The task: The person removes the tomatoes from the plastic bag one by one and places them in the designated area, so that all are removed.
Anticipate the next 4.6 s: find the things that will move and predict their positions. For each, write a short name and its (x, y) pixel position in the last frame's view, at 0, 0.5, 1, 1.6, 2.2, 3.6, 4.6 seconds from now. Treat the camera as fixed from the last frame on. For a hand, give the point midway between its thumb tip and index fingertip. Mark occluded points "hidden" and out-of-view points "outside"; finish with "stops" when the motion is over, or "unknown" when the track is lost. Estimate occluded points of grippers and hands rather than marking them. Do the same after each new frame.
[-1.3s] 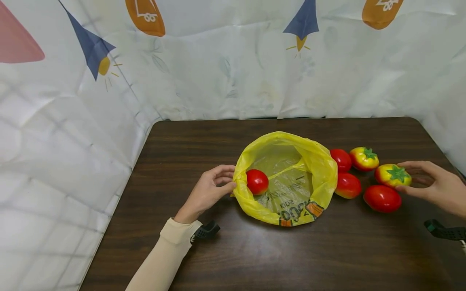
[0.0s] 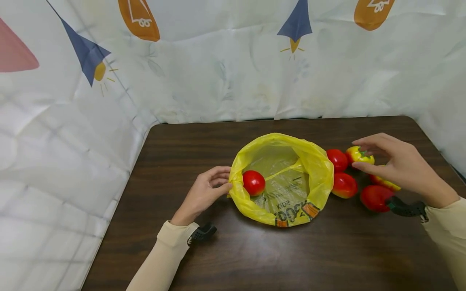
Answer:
red toy tomato: (253, 183) (253, 183) (253, 183) (253, 183) (253, 183) (255, 182) (274, 164)
right hand: (351, 158) (307, 153) (274, 160) (254, 172) (251, 176) (248, 183) (271, 165)

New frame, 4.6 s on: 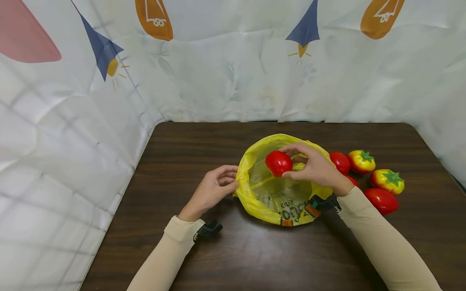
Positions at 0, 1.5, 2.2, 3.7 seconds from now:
red toy tomato: (279, 163) (341, 144) (368, 139) (384, 153)
right hand: (276, 164) (341, 146) (368, 141) (383, 152)

